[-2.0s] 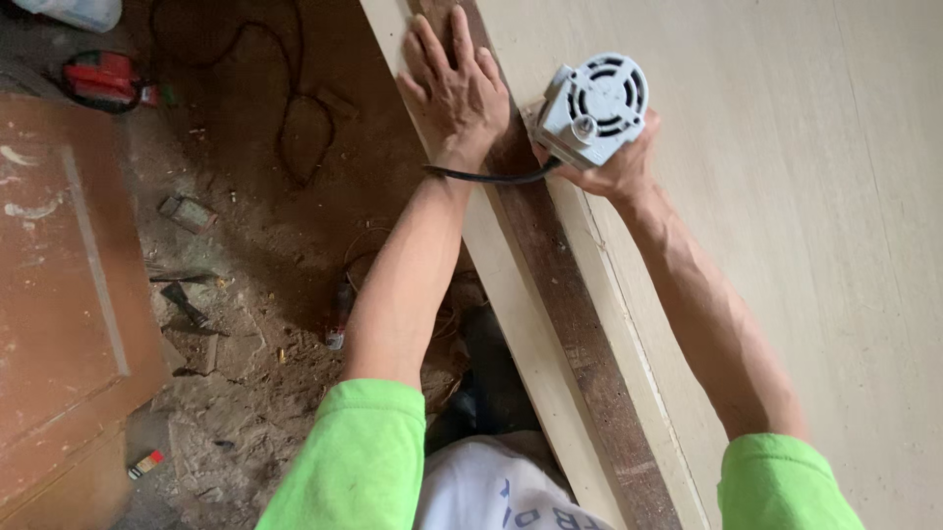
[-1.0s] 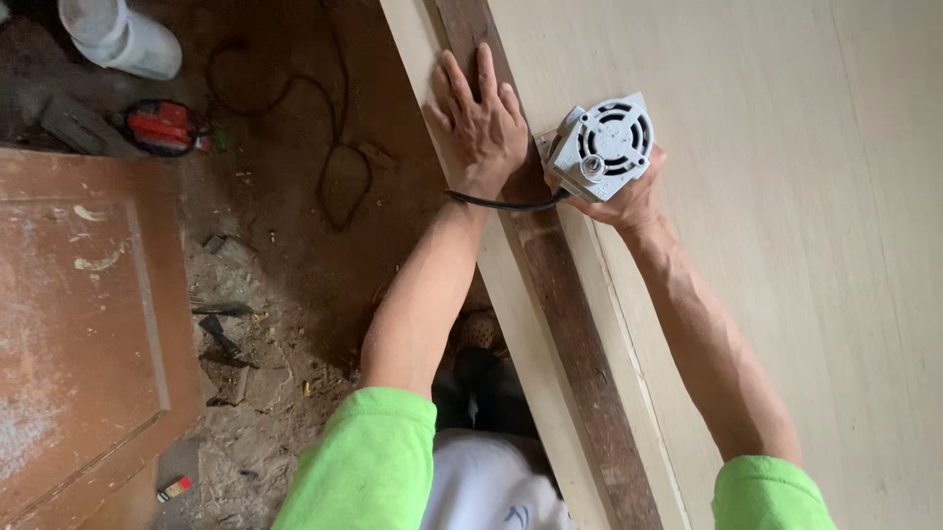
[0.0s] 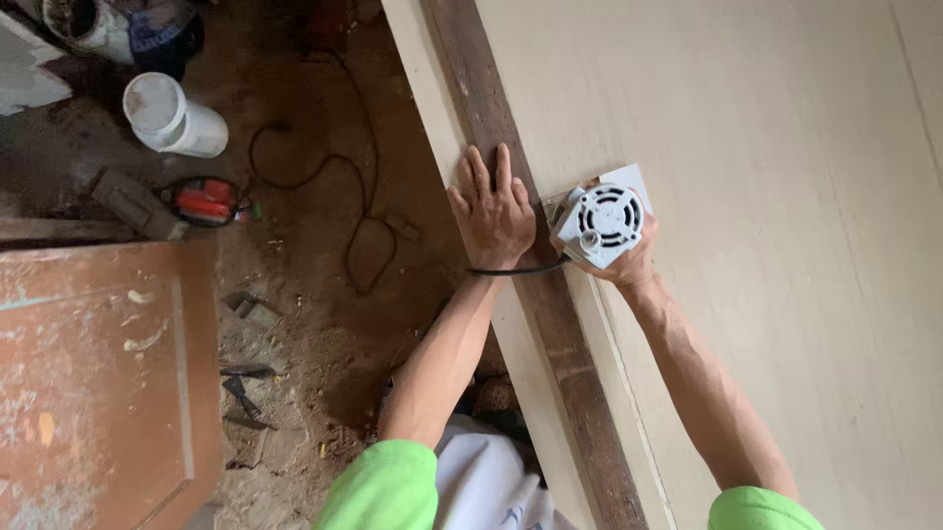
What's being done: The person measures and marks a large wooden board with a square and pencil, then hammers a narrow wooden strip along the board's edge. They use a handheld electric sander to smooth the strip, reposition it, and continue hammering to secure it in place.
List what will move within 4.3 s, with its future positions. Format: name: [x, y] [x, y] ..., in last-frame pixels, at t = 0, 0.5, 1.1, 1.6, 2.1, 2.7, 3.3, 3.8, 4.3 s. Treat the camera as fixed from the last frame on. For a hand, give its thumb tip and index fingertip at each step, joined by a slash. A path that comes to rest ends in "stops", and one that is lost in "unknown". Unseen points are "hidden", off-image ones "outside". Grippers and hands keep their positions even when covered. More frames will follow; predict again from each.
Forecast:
grey handheld electric router (sander): [601, 224] [599, 169] [578, 90] [564, 24] outside outside outside [653, 85] [706, 380]
left hand: [517, 183]/[500, 146] [501, 111]/[485, 73] [505, 111]/[489, 81] [511, 118]/[493, 85] [513, 124]/[497, 92] [511, 123]/[495, 91] [509, 114]/[494, 88] [503, 105]/[485, 74] [586, 500]/[598, 484]
right hand: [556, 236]/[583, 200] [550, 189]/[582, 133] [532, 122]/[557, 59] [510, 65]/[536, 12] outside outside outside [613, 137]/[664, 59] [679, 417]/[749, 373]

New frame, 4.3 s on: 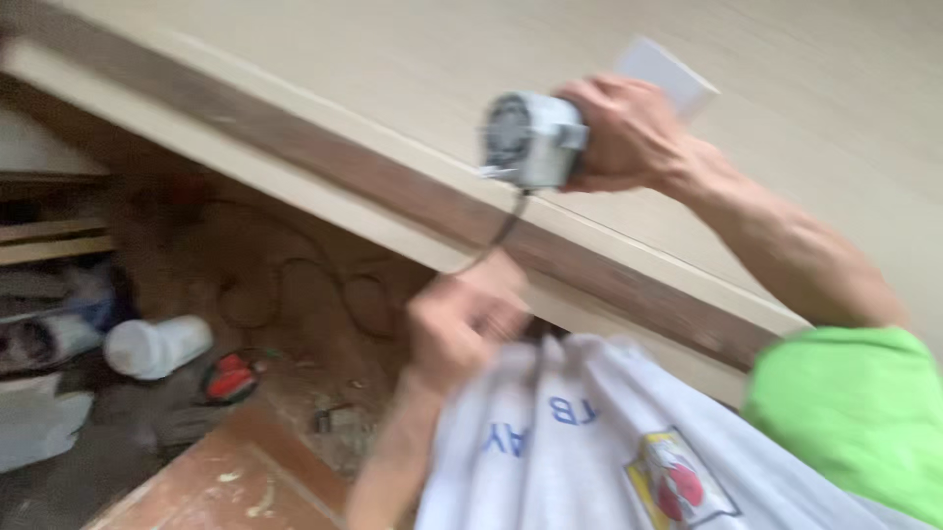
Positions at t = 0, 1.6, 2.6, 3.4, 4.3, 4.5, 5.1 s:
grey handheld electric router (sander): [545, 140] [823, 151] hidden hidden hidden hidden hidden
long dark wooden strip: [420, 199] [420, 199] [715, 345] [794, 366] [736, 395] [798, 419] outside
left hand: [512, 304]/[509, 285] [816, 390]/[783, 347] outside outside [940, 464]/[866, 481] outside/[937, 503] outside
right hand: [561, 186]/[562, 101] [822, 207]/[870, 166] outside outside outside outside outside

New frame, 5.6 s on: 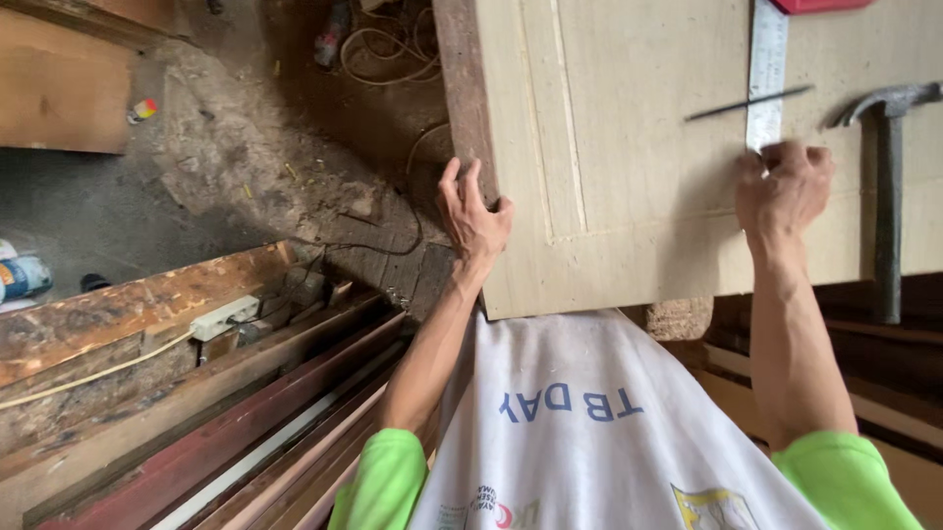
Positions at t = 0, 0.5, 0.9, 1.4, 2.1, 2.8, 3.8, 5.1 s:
long dark wooden strip: [464, 88] [461, 65] [458, 179] stops
metal try square with red handle: [766, 74] [766, 74] [759, 97] [640, 161] [532, 224] [486, 244] [482, 224] [478, 221]
black pencil: [748, 103] [774, 78] [779, 110] [685, 190] [571, 184] [633, 179] [641, 195] [617, 208]
left hand: [502, 199]/[473, 160] [533, 195]/[520, 177] [564, 199]/[561, 184] [506, 209]/[508, 201] [469, 213]/[439, 182] [432, 252]/[425, 252] [436, 223]/[397, 207] [431, 218]/[395, 202]
right hand: [765, 165]/[777, 154] [769, 110]/[776, 100] [755, 155]/[776, 153] [666, 223]/[660, 185] [574, 217]/[574, 241] [599, 197]/[604, 203] [638, 208]/[628, 209] [603, 197]/[606, 195]

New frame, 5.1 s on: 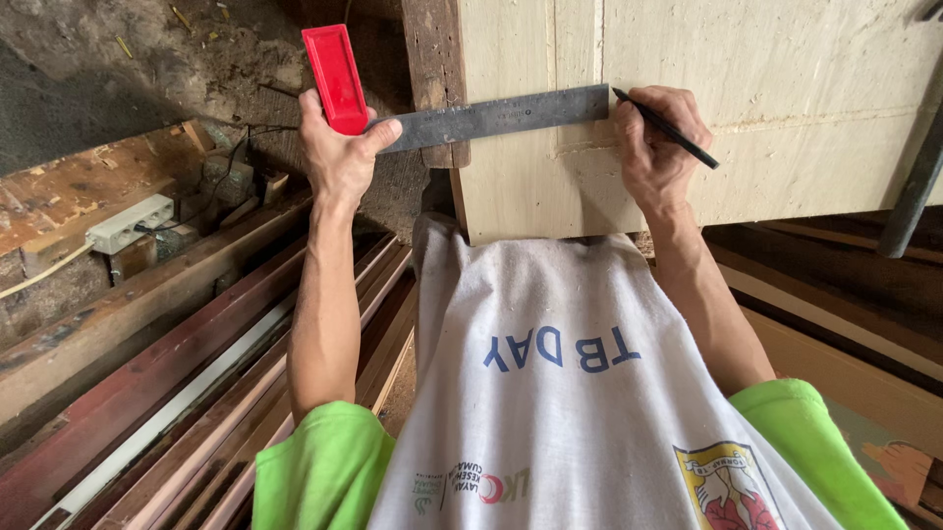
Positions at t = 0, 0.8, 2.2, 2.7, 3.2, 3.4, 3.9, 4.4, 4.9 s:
metal try square with red handle: [457, 124] [459, 124] outside outside hidden hidden hidden hidden hidden
black pencil: [666, 128] [658, 129] outside outside hidden hidden hidden hidden hidden
left hand: [397, 119]/[345, 93] [397, 127]/[342, 100] outside outside unknown
right hand: [627, 102]/[630, 98] [622, 98]/[626, 98] outside outside unknown

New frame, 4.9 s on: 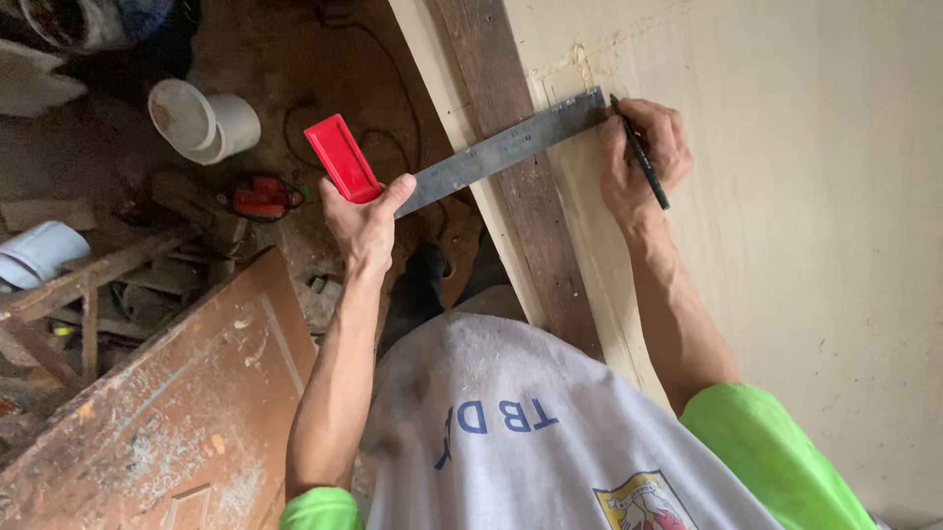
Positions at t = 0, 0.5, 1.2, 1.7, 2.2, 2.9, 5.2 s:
long dark wooden strip: [530, 199] [530, 199] [530, 199] [530, 199] [530, 199] [530, 199] [630, 516]
metal try square with red handle: [464, 166] [465, 160] [465, 165] [468, 204] [810, 253] [777, 420] hidden
black pencil: [641, 153] [636, 149] [640, 146] [653, 186] [823, 254] [827, 448] hidden
left hand: [408, 175]/[356, 166] [410, 171]/[355, 170] [410, 169]/[349, 172] [418, 176]/[356, 157] [642, 287]/[644, 215] [621, 488]/[631, 462] outside
right hand: [620, 116]/[627, 107] [618, 116]/[625, 106] [619, 106]/[624, 103] [625, 119]/[630, 119] [819, 218]/[805, 227] [677, 489]/[686, 482] outside

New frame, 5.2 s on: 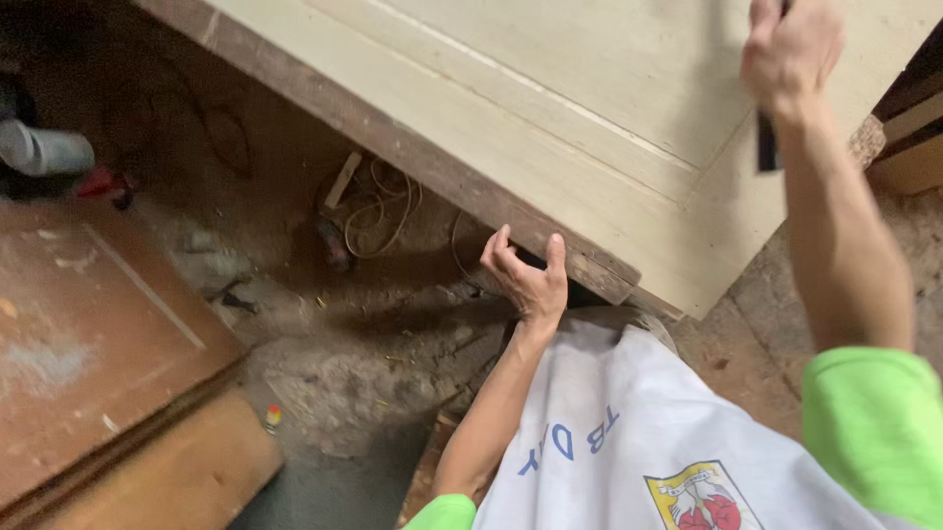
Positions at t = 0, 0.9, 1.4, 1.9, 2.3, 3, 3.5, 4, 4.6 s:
long dark wooden strip: [390, 140] [396, 130] [465, 87] [518, 141] [544, 151] [487, 90] [506, 20] stops
claw hammer: [772, 81] [800, 204] [778, 148] [783, 157] [855, 76] [789, 172] [563, 265] [286, 177] outside
left hand: [561, 234]/[507, 223] [603, 240]/[525, 248] [658, 159]/[587, 160] [604, 164]/[645, 140] [607, 185]/[657, 151] [736, 195]/[645, 160] [499, 275]/[478, 262] [243, 221]/[240, 215] [37, 36]/[48, 37]
right hand: [752, 30]/[738, 49] [766, 206]/[765, 198] [765, 154]/[758, 165] [783, 149]/[750, 113] [809, 130]/[778, 99] [773, 160]/[749, 122] [542, 264]/[542, 214] [264, 191]/[261, 156] outside

